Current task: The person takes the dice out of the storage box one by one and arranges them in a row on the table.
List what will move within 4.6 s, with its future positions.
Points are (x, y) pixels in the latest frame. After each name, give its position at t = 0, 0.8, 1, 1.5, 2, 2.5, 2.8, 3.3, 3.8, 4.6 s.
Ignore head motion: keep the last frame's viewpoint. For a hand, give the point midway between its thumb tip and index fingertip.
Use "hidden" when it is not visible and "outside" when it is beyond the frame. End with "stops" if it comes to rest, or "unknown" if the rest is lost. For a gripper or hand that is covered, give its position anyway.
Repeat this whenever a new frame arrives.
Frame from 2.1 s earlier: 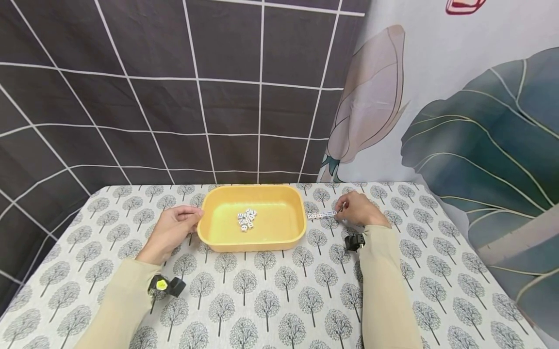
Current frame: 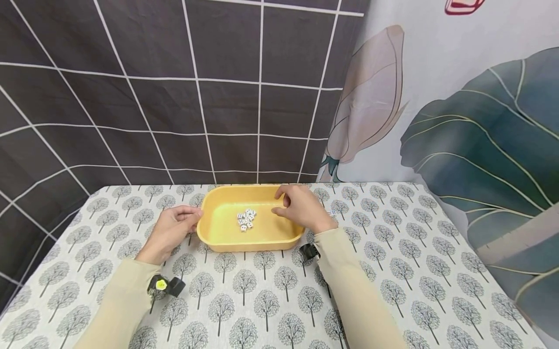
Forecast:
small white die: (250, 225) (250, 225) (249, 225) (251, 223) (256, 221) (259, 219) (263, 218) (270, 212) (284, 203) (310, 194)
right hand: (278, 205) (257, 225) (257, 229) (258, 229) (261, 227) (263, 223) (267, 222) (274, 217) (289, 207) (317, 199)

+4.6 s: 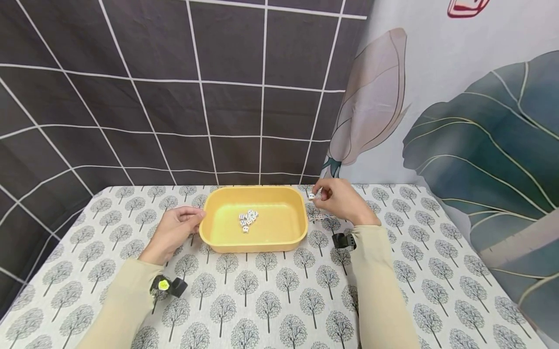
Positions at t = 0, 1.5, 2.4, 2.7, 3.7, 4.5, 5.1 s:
small white die: (312, 196) (341, 212) stops
right hand: (319, 200) (346, 213) (346, 217) (344, 211) (311, 198) (279, 207) (260, 225)

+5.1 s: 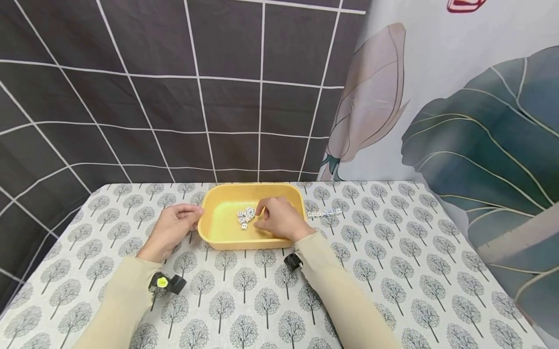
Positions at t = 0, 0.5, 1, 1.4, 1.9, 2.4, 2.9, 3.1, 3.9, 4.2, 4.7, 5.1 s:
small white die: (244, 226) (244, 226) (244, 226) (245, 226) (250, 224) (259, 216) (271, 208) (276, 205) (302, 195) (311, 192) (326, 192) (337, 195)
right hand: (258, 223) (249, 230) (248, 230) (248, 229) (252, 228) (263, 220) (276, 212) (281, 210) (308, 199) (318, 196) (332, 196) (344, 197)

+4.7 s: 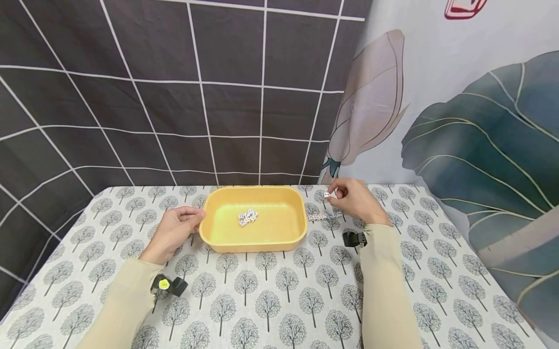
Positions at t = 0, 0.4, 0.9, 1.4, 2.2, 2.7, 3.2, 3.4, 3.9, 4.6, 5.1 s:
small white die: (327, 195) (337, 198) (344, 206) (346, 211) stops
right hand: (333, 198) (345, 200) (350, 208) (352, 214) (353, 214) (336, 204) (316, 202) (308, 202) (287, 203) (268, 208) (262, 213)

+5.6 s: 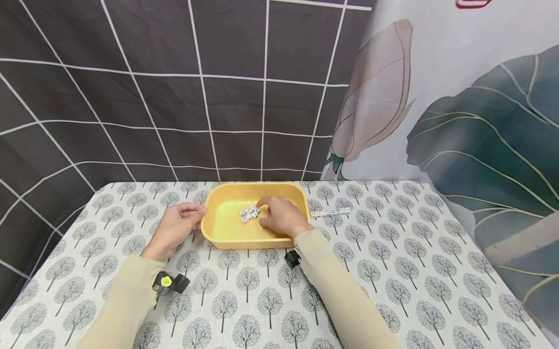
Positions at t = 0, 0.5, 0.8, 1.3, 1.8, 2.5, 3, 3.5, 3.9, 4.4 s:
small white die: (258, 210) (261, 215) (262, 215) (265, 211) (274, 205) (295, 195) (310, 189) (325, 187) (337, 189) (349, 194)
right hand: (261, 214) (264, 219) (265, 219) (269, 214) (278, 208) (300, 198) (315, 193) (332, 191) (343, 191) (354, 196)

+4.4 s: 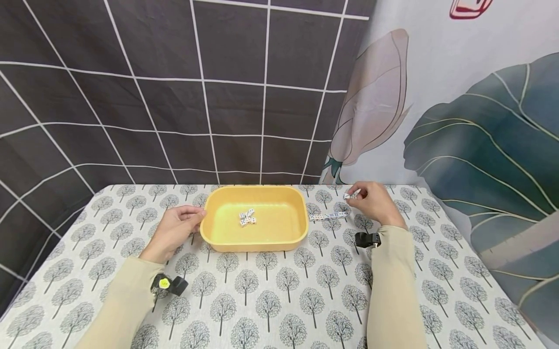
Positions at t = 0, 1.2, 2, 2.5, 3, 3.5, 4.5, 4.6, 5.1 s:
small white die: (347, 197) (352, 213) stops
right hand: (353, 199) (356, 217) (354, 208) (341, 201) (320, 197) (299, 199) (266, 215) (263, 217) (258, 222)

